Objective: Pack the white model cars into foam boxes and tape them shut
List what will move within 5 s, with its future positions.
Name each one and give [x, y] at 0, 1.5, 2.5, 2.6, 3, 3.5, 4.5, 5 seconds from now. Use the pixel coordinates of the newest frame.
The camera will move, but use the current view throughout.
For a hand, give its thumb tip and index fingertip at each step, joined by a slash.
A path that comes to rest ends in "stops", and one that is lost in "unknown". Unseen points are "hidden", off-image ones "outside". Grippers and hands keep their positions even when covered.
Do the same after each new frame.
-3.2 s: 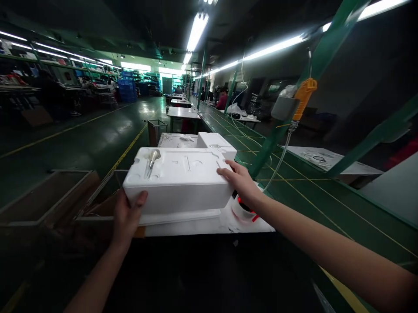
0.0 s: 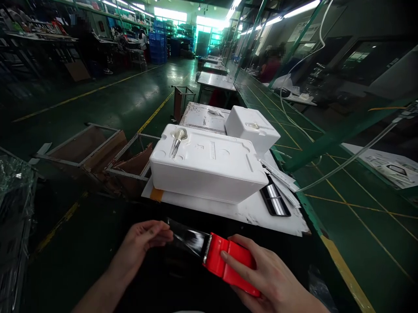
white foam box lid: [208, 165] [208, 165] [208, 165] [208, 165] [208, 165] [208, 165] [208, 164] [202, 174]
red tape dispenser: [230, 262] [273, 194] stops
clear tape strip: [187, 238] hidden [198, 218] [199, 218] [201, 207] [200, 203] hidden hidden
right hand: [239, 281]/[220, 256] [287, 194]/[284, 189] [208, 224]/[212, 226] [209, 221]/[212, 223] [214, 211]/[214, 212] [216, 200]/[218, 202] [237, 211]/[234, 206] [220, 225]/[212, 207]

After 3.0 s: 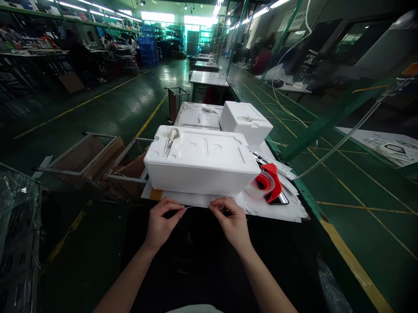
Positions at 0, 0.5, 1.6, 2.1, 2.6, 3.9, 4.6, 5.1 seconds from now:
white foam box lid: [201, 161] [201, 161] [202, 160] [196, 170] [199, 166] [199, 157] stops
red tape dispenser: [266, 183] [266, 183] [266, 183] [266, 183] [269, 181] [220, 239] [252, 221] [281, 193]
clear tape strip: hidden hidden hidden hidden hidden [185, 220] [231, 234] [218, 266]
left hand: [185, 208]/[186, 209] [184, 193]/[178, 197] [142, 157]/[147, 157] [136, 163]/[150, 176] [230, 219]/[235, 221] [168, 207]/[172, 209] [234, 283]/[248, 270] [201, 277]/[223, 287]
right hand: [210, 205]/[210, 206] [211, 194]/[214, 196] [231, 202]/[228, 198] [214, 216]/[206, 201] [268, 176]/[277, 174] [230, 254]/[213, 241] [257, 233]/[244, 212] [285, 188]/[284, 185]

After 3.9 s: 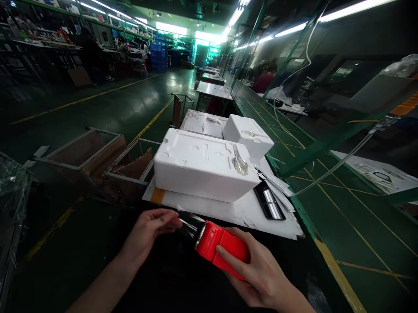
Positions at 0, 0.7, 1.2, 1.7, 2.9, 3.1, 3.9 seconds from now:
red tape dispenser: [223, 249] [255, 233] [280, 208] [274, 206] stops
clear tape strip: [189, 226] [236, 244] [226, 275] [206, 254] [200, 207] [201, 204] [198, 198]
left hand: [175, 212]/[177, 214] [240, 293]/[254, 281] [207, 285]/[232, 296] [190, 262]/[207, 263] [187, 210]/[184, 212] [188, 200]/[188, 201] [180, 190]/[169, 197]
right hand: [232, 265]/[217, 250] [259, 245]/[247, 224] [285, 203]/[283, 201] [210, 285]/[202, 241] [215, 214]/[216, 216] [217, 206]/[218, 208] [220, 198]/[226, 205]

